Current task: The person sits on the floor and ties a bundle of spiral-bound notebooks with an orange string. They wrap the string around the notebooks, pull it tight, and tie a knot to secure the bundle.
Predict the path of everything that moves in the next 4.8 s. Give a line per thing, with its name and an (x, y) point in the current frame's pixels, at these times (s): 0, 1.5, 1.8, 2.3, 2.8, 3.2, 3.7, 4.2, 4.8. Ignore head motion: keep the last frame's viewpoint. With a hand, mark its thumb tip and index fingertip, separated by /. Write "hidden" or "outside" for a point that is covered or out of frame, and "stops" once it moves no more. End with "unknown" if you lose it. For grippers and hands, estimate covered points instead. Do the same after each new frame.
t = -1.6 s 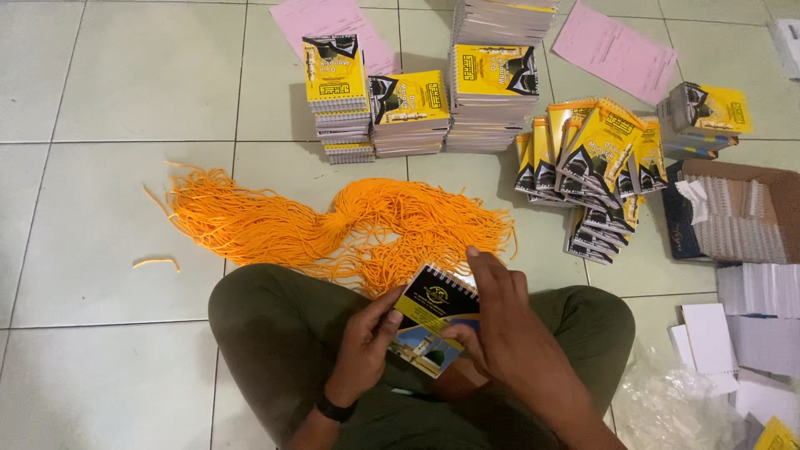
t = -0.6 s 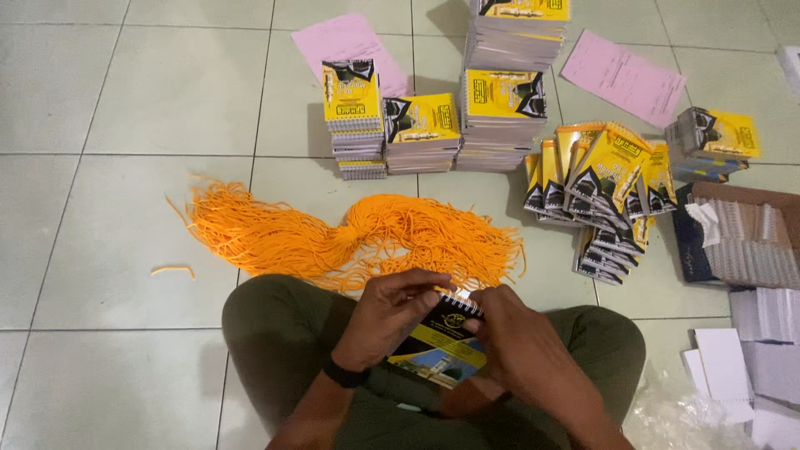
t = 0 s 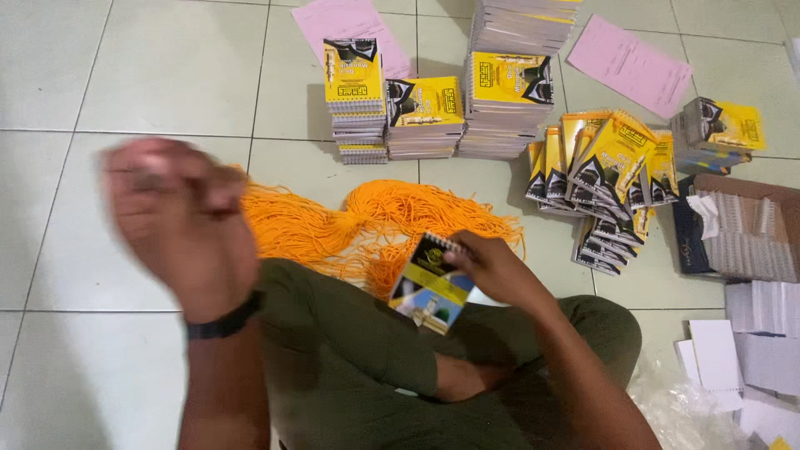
spiral notebook with yellow, black and blue covers: (431, 284) (429, 255) (423, 239) stops
orange string: (319, 212) (376, 216) (432, 206) (436, 220) (417, 236) (424, 235) (428, 234) (432, 236) (434, 240)
left hand: (164, 157)/(155, 161) (37, 127)/(51, 176) (254, 141)/(259, 127) (403, 221)/(408, 215) (418, 224)/(424, 226) (419, 225)/(425, 225) (423, 229)/(428, 227) (428, 232)/(435, 236) (427, 235)/(433, 239)
right hand: (448, 255)/(447, 260) (617, 206)/(632, 186) (610, 188)/(619, 181) (465, 214)/(471, 216) (430, 220)/(428, 222) (425, 231)/(423, 228) (426, 236)/(427, 237) (435, 238)/(431, 227) (437, 246)/(436, 248)

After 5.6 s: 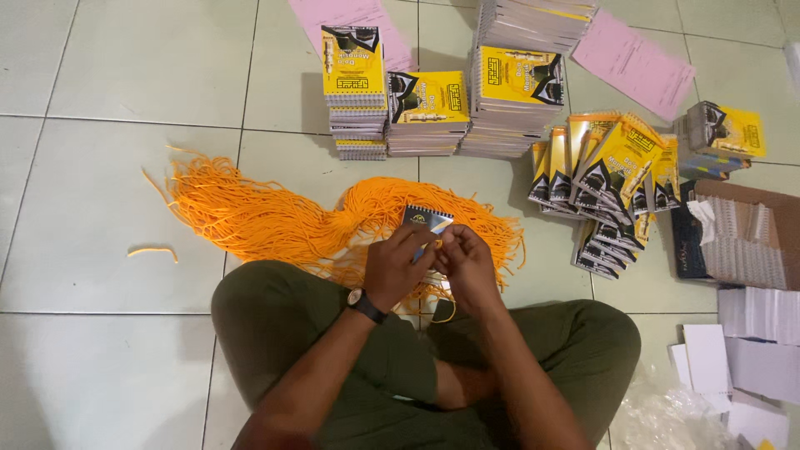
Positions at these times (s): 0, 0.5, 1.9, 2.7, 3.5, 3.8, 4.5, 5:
spiral notebook with yellow, black and blue covers: (424, 241) (424, 241) (424, 241) (424, 241) (442, 255) (452, 301) outside (409, 272)
orange string: (439, 244) (438, 246) (437, 256) (450, 272) (589, 265) (632, 263) (507, 264) (598, 227)
left hand: (430, 245)/(435, 238) (433, 244)/(436, 240) (430, 247)/(425, 248) (440, 276)/(437, 265) (437, 245)/(426, 218) (449, 278)/(456, 252) (492, 437)/(486, 437) (398, 230)/(405, 243)
right hand: (443, 234)/(441, 239) (445, 238)/(437, 242) (437, 250)/(434, 251) (453, 256)/(449, 266) unknown

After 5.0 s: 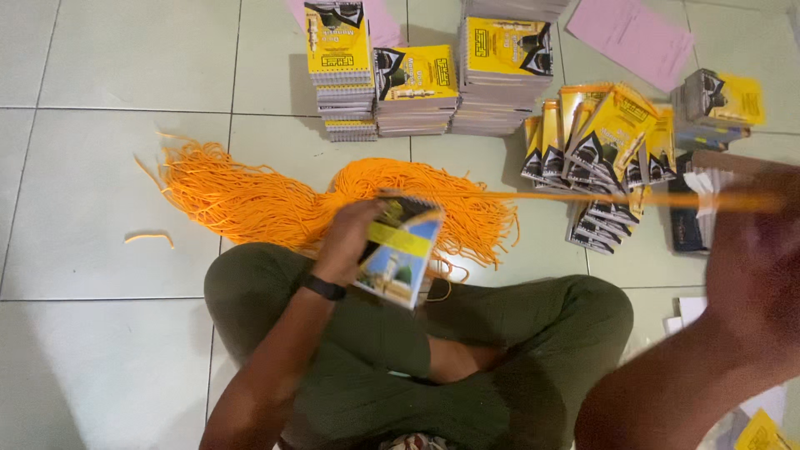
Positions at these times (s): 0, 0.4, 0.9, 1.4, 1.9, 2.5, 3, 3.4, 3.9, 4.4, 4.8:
spiral notebook with yellow, black and blue covers: (398, 250) (423, 312) (415, 243) (446, 249) (440, 247) (444, 270) (444, 279) stops
orange string: (581, 198) (484, 286) (444, 204) (453, 211) (439, 233) (434, 238) (432, 244) stops
left hand: (386, 209)/(393, 222) (404, 260)/(410, 255) (412, 205)/(414, 207) (438, 203)/(434, 197) (434, 216)/(444, 212) (439, 243)/(440, 225) (427, 242)/(434, 234) (427, 241)/(431, 238) (430, 241)/(433, 232) (437, 240)/(439, 234) (432, 235)/(435, 239)
right hand: (767, 186)/(773, 170) (508, 229)/(519, 223) (471, 189)/(461, 197) (459, 222)/(453, 216) (460, 222)/(457, 214) (446, 231)/(451, 225) (440, 234)/(437, 228) (439, 239)/(435, 235) stops

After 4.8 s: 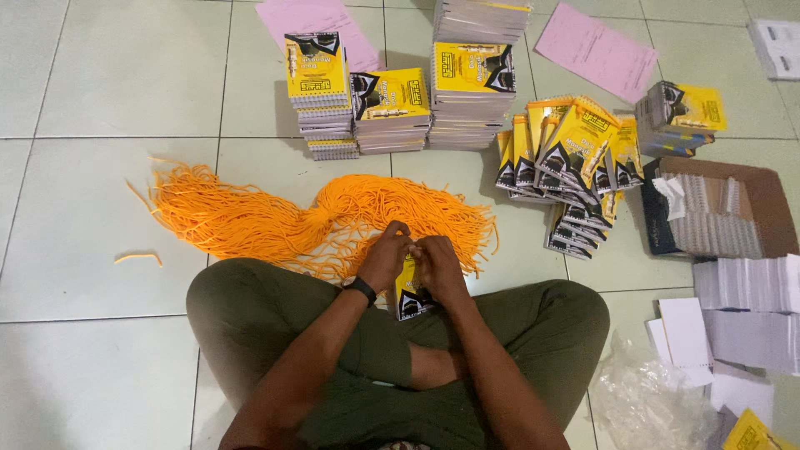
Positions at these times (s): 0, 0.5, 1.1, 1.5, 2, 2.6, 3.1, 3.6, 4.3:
spiral notebook with yellow, black and blue covers: (411, 286) (411, 284) (409, 284) (409, 285) (418, 249) (599, 124) (646, 190) stops
orange string: (410, 255) (417, 252) (413, 251) (415, 254) (406, 220) hidden hidden hidden hidden
orange string: hidden hidden hidden hidden hidden hidden (416, 253) (413, 234) (504, 220)
left hand: (410, 243)/(413, 247) (414, 249)/(417, 249) (412, 245)/(412, 249) (413, 247)/(416, 248) (399, 219)/(395, 199) (402, 265)/(408, 252) (403, 234)/(410, 229) (370, 197)/(367, 185) (386, 197)/(390, 188)
right hand: (418, 251)/(413, 248) (429, 242)/(423, 247) (428, 250)/(418, 247) (427, 249)/(421, 254) (427, 249)/(430, 246) (620, 169)/(622, 166) (426, 267)/(430, 262) (455, 245)/(448, 250) (560, 225)/(547, 217)

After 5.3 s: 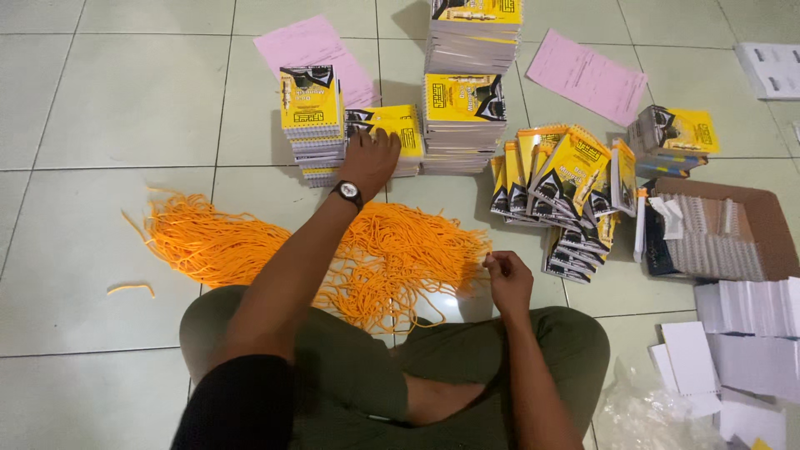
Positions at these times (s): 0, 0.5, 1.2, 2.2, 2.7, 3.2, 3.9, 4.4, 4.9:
spiral notebook with yellow, black and blue covers: (385, 131) (418, 269) (427, 284) (426, 282) (426, 281) (427, 279) (432, 283) stops
left hand: (382, 157)/(392, 136) (422, 261)/(402, 243) (413, 274)/(410, 256) (406, 274)/(398, 257) (405, 274)/(398, 258) (420, 265)/(405, 250) (420, 274)/(410, 256) (417, 277)/(414, 256) (427, 276)/(416, 255)
right hand: (491, 258)/(489, 256) (481, 251)/(478, 249) (489, 254)/(488, 250) (482, 254)/(478, 250) (484, 257)/(479, 252) (480, 259)/(478, 261) (481, 262)/(475, 244) (483, 266)/(481, 247) (488, 263)/(483, 246)

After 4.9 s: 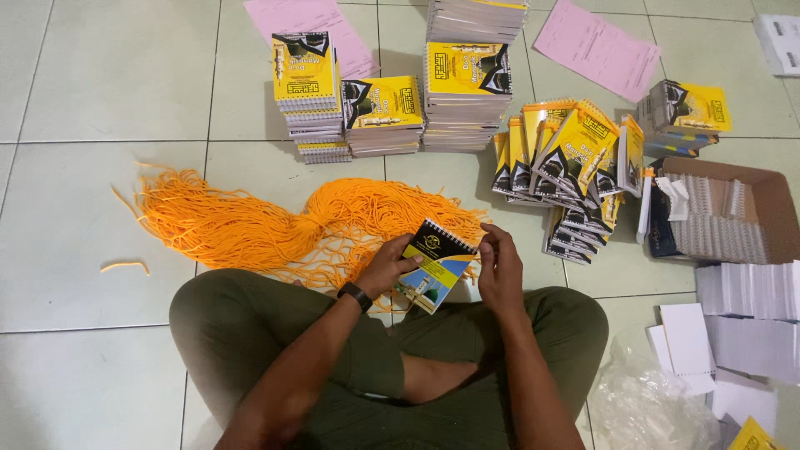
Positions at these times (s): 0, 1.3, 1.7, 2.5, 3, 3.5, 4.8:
spiral notebook with yellow, black and blue covers: (434, 265) (431, 260) (433, 263) (436, 260) (433, 262) (421, 277) (394, 272)
orange string: (478, 249) (478, 244) (476, 247) (482, 247) (469, 243) (436, 241) (447, 247)
left hand: (426, 256)/(416, 234) (418, 255)/(409, 230) (418, 257)/(413, 235) (413, 256)/(414, 234) (423, 254)/(413, 233) (422, 235)/(429, 216) (423, 249)/(428, 224)
right hand: (490, 243)/(485, 226) (483, 246)/(483, 221) (482, 246)/(491, 216) (494, 243)/(494, 223) (472, 249)/(481, 219) (449, 257)/(448, 229) (473, 229)/(473, 225)

